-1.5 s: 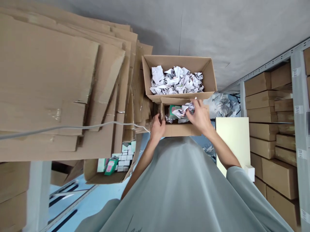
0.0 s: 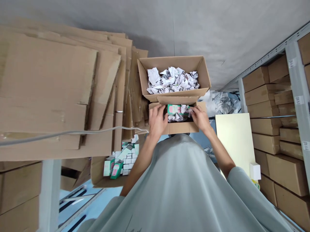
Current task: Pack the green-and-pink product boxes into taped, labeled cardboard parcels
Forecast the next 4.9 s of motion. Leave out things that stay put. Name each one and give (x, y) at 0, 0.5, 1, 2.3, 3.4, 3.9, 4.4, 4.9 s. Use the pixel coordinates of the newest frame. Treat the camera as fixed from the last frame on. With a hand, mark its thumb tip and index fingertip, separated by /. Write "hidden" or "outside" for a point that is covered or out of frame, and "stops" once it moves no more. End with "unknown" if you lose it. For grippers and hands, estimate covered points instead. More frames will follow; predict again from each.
small cardboard shipping box: (178, 115) (177, 117) (211, 136) (244, 156) stops
crumpled packing paper wad: (185, 111) (188, 113) (221, 138) (250, 163) hidden hidden hidden hidden
green-and-pink product box: (175, 110) (176, 112) (215, 130) (251, 154) (249, 154) hidden hidden hidden
left hand: (166, 115)/(166, 107) (161, 121)/(162, 116) (198, 130)/(201, 124) (240, 139)/(241, 133) (241, 146)/(254, 144) (243, 144)/(241, 143) (241, 143)/(241, 143) (259, 147)/(260, 147)
right hand: (192, 113)/(189, 109) (198, 121)/(197, 116) (226, 151)/(226, 145) (253, 178)/(247, 175) (246, 166)/(254, 164) (249, 165)/(246, 164) (249, 165)/(245, 164) (268, 168)/(264, 166)

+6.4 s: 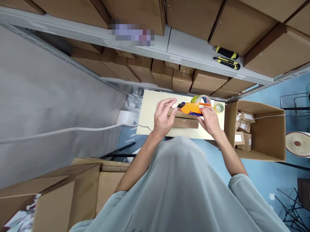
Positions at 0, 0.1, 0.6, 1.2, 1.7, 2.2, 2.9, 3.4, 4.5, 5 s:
orange and blue tape dispenser: (195, 108) (193, 110) (193, 115) (187, 123) (182, 119) (180, 116) (180, 117) (181, 117) (214, 122) (214, 123)
left hand: (175, 109)/(178, 101) (175, 110)/(179, 105) (176, 113)/(178, 113) (169, 119)/(171, 120) (165, 117)/(163, 118) (164, 117)/(163, 117) (170, 118)/(167, 116) (175, 126)/(171, 113) (178, 130)/(173, 107) unknown
right hand: (195, 115)/(196, 113) (194, 118)/(195, 115) (194, 122)/(194, 120) (189, 128)/(193, 125) (182, 121)/(189, 122) (176, 118)/(185, 119) (174, 120)/(182, 119) (175, 120)/(183, 119) (210, 124)/(217, 126) (213, 125)/(219, 126)

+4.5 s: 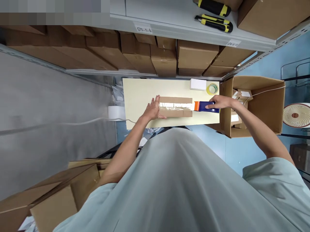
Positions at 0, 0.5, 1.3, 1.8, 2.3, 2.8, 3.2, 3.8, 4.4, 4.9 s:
small cardboard shipping box: (175, 107) (176, 107) (176, 106) (174, 107) (174, 107) (174, 107) (174, 107) (175, 107) (178, 100) (177, 103)
orange and blue tape dispenser: (206, 106) (209, 106) (206, 106) (184, 52) (162, 1) (165, 3) stops
right hand: (201, 110)/(210, 110) (205, 109)/(212, 109) (205, 108)/(207, 108) (188, 68)/(190, 62) (167, 8)/outside (179, 100)/(176, 92) (181, 113)/(181, 104) (187, 107)/(191, 100) (193, 109)/(193, 108) (191, 108)/(192, 104)

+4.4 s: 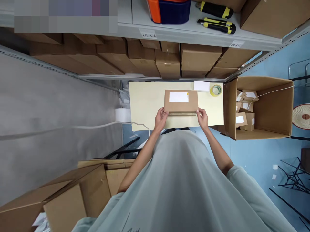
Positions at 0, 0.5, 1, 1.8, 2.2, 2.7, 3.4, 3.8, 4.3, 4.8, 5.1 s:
white adhesive label: hidden hidden (201, 85) (201, 85) (201, 85) (203, 84) (200, 77) (189, 83) (188, 85) (186, 83) (182, 92)
right hand: (197, 110)/(196, 109) (195, 110)/(195, 106) (205, 94)/(203, 91) (205, 91)/(202, 89) (203, 91)/(202, 90) (210, 88)/(206, 90) (202, 81)/(200, 74) (196, 89)/(194, 83) (194, 88)/(193, 82) (194, 86)/(195, 83) (192, 87)/(191, 92)

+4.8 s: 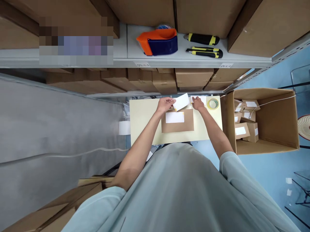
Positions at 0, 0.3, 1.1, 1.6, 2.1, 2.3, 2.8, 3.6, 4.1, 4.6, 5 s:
white adhesive label: (181, 102) (175, 114) (166, 142) (169, 143) (169, 137) (169, 135) (184, 137) (187, 124) (175, 114) (144, 118) (160, 122)
translucent label backing paper: hidden hidden hidden hidden hidden hidden hidden (166, 121) (110, 112) (39, 119) hidden
left hand: (178, 100)/(175, 102) (168, 114)/(167, 114) (152, 142)/(153, 141) (155, 140)/(154, 139) (167, 140)/(165, 138) (173, 138)/(172, 137) (181, 132)/(179, 133) (157, 119)/(156, 120) (105, 113)/(104, 116) (118, 108)/(120, 104) (156, 121)/(155, 111)
right hand: (190, 101)/(192, 98) (185, 109)/(185, 111) (179, 135)/(185, 133) (180, 137)/(186, 135) (175, 128)/(179, 124) (172, 136)/(175, 133) (186, 135)/(187, 134) (199, 124)/(199, 124) (175, 117)/(180, 118) (156, 124)/(163, 125) (170, 130)/(174, 128)

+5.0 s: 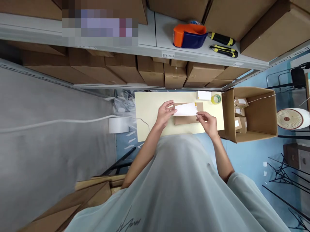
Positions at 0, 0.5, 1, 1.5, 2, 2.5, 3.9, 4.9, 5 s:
white adhesive label: (186, 110) (192, 115) (191, 120) (195, 121) (192, 116) (191, 116) (186, 109) stops
left hand: (177, 110)/(173, 102) (186, 114)/(180, 110) (183, 118)/(180, 115) (191, 124)/(186, 123) (190, 119)/(186, 119) (187, 116)/(184, 115) (178, 106)/(179, 102) (187, 118)/(184, 109) (187, 115)/(184, 106)
right hand: (196, 115)/(196, 115) (201, 115)/(201, 115) (199, 119)/(200, 120) (202, 113)/(201, 109) (201, 114)/(201, 113) (199, 113)/(198, 115) (194, 112)/(194, 114) (192, 116)/(192, 109) (189, 114)/(188, 107)

